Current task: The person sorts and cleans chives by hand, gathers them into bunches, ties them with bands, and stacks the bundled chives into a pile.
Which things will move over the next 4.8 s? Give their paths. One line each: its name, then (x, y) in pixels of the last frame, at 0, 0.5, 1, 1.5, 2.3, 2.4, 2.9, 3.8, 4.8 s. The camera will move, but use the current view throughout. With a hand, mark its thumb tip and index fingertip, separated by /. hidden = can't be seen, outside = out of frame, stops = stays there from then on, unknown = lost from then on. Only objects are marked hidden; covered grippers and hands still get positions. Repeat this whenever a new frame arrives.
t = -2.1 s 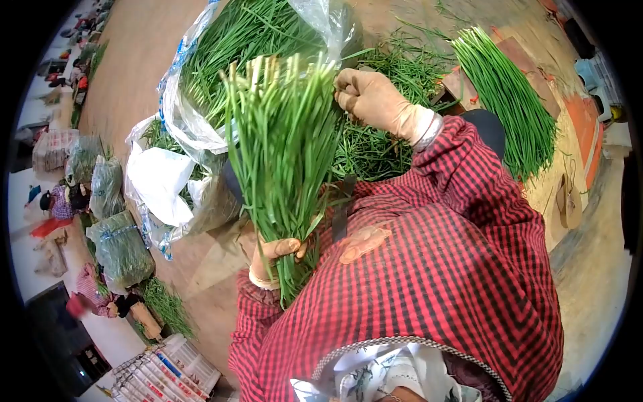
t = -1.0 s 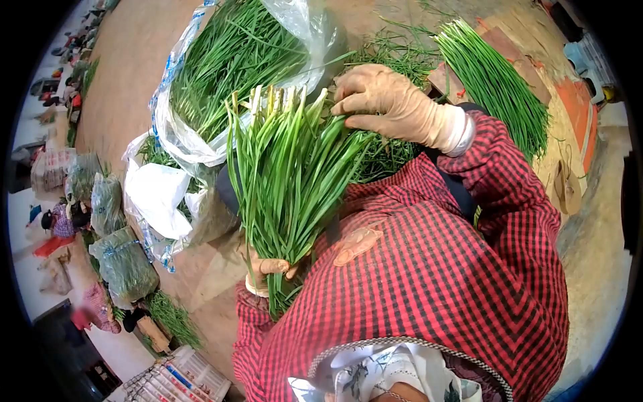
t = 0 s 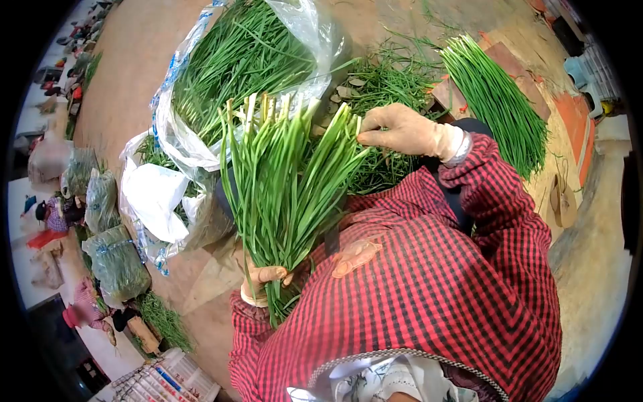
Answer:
handful of chives: (283, 189) (288, 189) (280, 192) (303, 212) (309, 187) (308, 183) (307, 191) (324, 189) (304, 201)
left hand: (279, 267)/(283, 243) (285, 273)/(286, 253) (287, 274)/(280, 243) (303, 271)/(305, 246) (304, 267)/(303, 242) (303, 265)/(303, 239) (298, 268)/(295, 243) (288, 250)/(283, 213) (257, 255)/(264, 223)
right hand: (363, 142)/(364, 136) (434, 55)/(431, 55) (338, 130)/(337, 123) (307, 189)/(283, 171) (372, 84)/(367, 83) (369, 102)/(365, 93) (400, 78)/(396, 73) (355, 131)/(347, 119) (377, 131)/(382, 145)

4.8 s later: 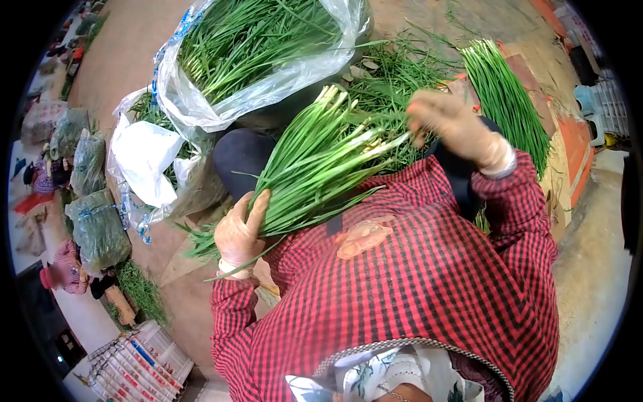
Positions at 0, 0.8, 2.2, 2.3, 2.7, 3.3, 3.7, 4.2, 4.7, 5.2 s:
handful of chives: (311, 173) (323, 170) (343, 173) (343, 174) (351, 170) (331, 150) (340, 146) (299, 127) (332, 138) (329, 131)
left hand: (253, 226)/(267, 191) (266, 222)/(276, 187) (274, 211)/(290, 191) (274, 213)/(291, 190) (301, 229)/(297, 174) (294, 222)/(283, 181) (296, 227)/(289, 179) (282, 203)/(303, 187) (315, 222)/(325, 195) (318, 218)/(323, 189)
right hand: (411, 108)/(411, 124) (436, 71)/(429, 78) (391, 153)/(378, 132) (389, 150)/(379, 136) (413, 120)/(405, 112) (459, 59)/(462, 52) (400, 53)/(392, 56) (428, 77)/(421, 64) (391, 62)/(388, 59) (409, 64)/(408, 26)

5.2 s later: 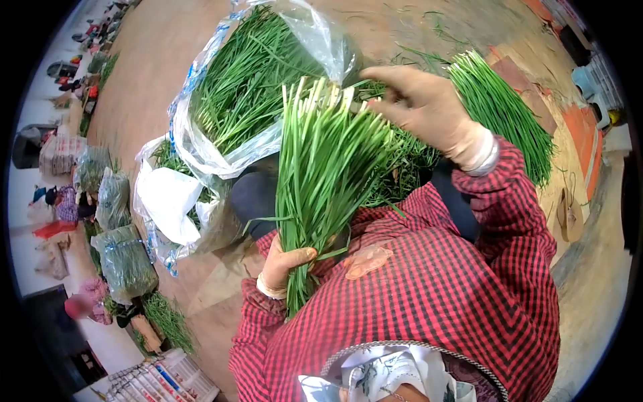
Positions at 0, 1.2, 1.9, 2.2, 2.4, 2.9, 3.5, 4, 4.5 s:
handful of chives: (320, 176) (348, 188) (316, 160) (365, 111) (400, 84) (370, 157) (351, 175) (361, 188) (364, 193)
left hand: (315, 252)/(320, 226) (328, 265)/(328, 239) (309, 246)/(300, 212) (356, 184)/(325, 128) (413, 184)/(381, 114) (288, 132)/(307, 91) (261, 171)/(300, 98) (264, 177)/(297, 125) (277, 172)/(313, 122)
right hand: (375, 108)/(368, 71) (386, 113)/(382, 113) (410, 134)/(411, 115) (371, 137)/(348, 130) (395, 110)/(378, 104) (396, 196)/(368, 151) (360, 144)/(354, 113) (301, 153)/(282, 139) (293, 146)/(288, 134)

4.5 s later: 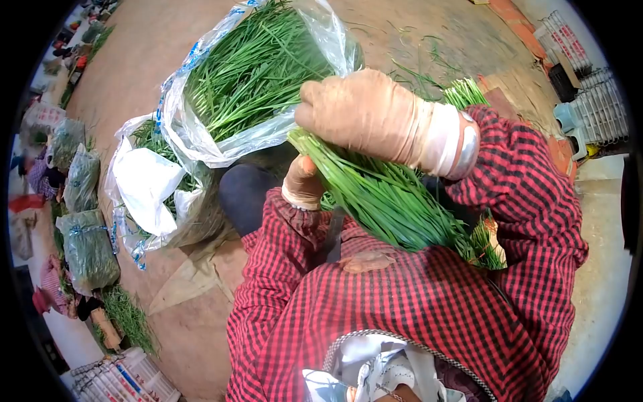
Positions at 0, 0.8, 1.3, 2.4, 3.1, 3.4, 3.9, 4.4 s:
handful of chives: (380, 193) (379, 189) (377, 196) (379, 193) (377, 193) (282, 135) (360, 163) (420, 157)
left hand: (299, 161)/(333, 119) (303, 172)/(350, 109) (300, 170)/(333, 119) (332, 162)/(354, 117) (316, 120)/(328, 105) (176, 109)/(186, 96) (319, 103)/(316, 88) (407, 110)/(397, 86)
right hand: (322, 137)/(317, 124) (372, 140)/(354, 121) (357, 164)/(339, 152) (335, 58)/(336, 46) (310, 154)/(287, 71) (406, 148)/(386, 125) (337, 150)/(356, 69) (424, 132)/(407, 110)

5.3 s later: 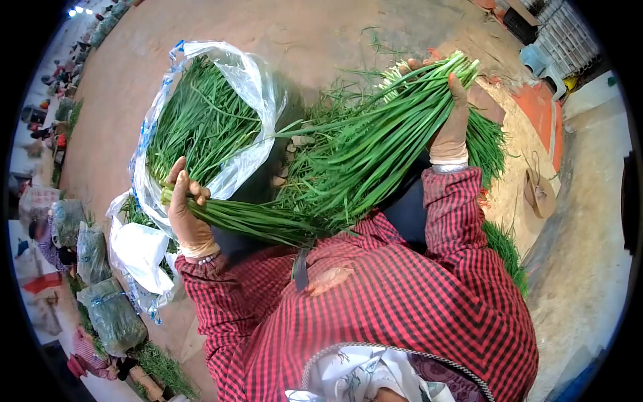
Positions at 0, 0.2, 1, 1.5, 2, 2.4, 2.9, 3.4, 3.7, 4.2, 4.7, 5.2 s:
handful of chives: (387, 141) (372, 145) (350, 164) (345, 168) (533, 94) (458, 93) hidden hidden hidden hidden hidden hidden
thin bunch of chives: (241, 218) (255, 192) (297, 154) (239, 173) (203, 172) (213, 171) (210, 147) stops
thick bundle of cleaned chives: (474, 131) (474, 131) (474, 131) (474, 131) (474, 131) (474, 131) (474, 131) (474, 131) (465, 70) (433, 95) stops
red tie band: hidden hidden hidden hidden hidden hidden hidden (466, 71) (466, 71) (454, 67) (443, 64) (445, 60)
left hand: (181, 172)/(184, 159) (260, 132)/(252, 115) (313, 137)/(307, 117) (233, 117)/(234, 115) (166, 101)/(155, 101) (190, 102)/(171, 104) (354, 105)/(357, 96) (410, 103)/(401, 107) (407, 110)/(403, 111) (407, 136)/(398, 127) (394, 127)/(391, 123) (400, 126)/(401, 120)
right hand: (455, 75)/(426, 62) (406, 76)/(373, 69) (329, 130)/(320, 118) (325, 137)/(313, 131) (482, 68)/(485, 51) (406, 79)/(421, 64) (432, 73)/(435, 81) (430, 72)/(429, 76) (433, 76)/(431, 86) (437, 88)/(444, 92) (439, 83)/(441, 82) (436, 84)/(435, 81)

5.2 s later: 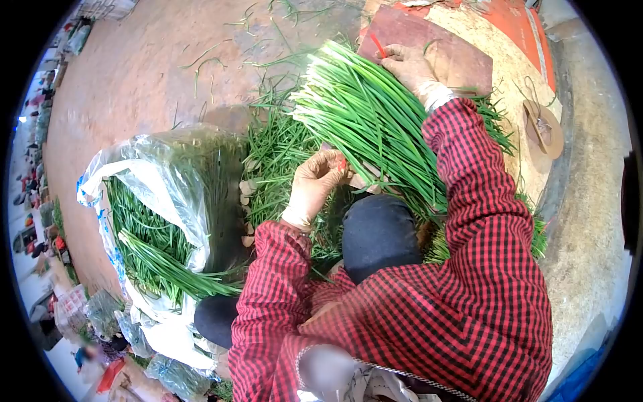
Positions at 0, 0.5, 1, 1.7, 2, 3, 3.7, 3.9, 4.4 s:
thick bundle of cleaned chives: (372, 119) (372, 119) (406, 121) (408, 135) (428, 133) (427, 123) (427, 134) (412, 137) (445, 75)
red tie band: (379, 48) (365, 98) (375, 118) (385, 137) (410, 127) (384, 162) (400, 151) (368, 148) (355, 129)
left hand: (343, 168)/(342, 153) (339, 162)/(343, 158) (374, 145)/(371, 144) (371, 145)/(374, 143) (367, 134)/(367, 136) (376, 116)/(358, 96) (393, 183)/(379, 120) (377, 166)/(370, 101) (416, 171)/(372, 82)
right hand: (381, 61)/(379, 55) (381, 51)/(377, 51) (366, 86)/(366, 78) (374, 124)/(364, 113) (380, 136)/(374, 107) (427, 104)/(415, 96) (398, 91)/(397, 93) (409, 80)/(400, 79) (404, 152)/(397, 133)

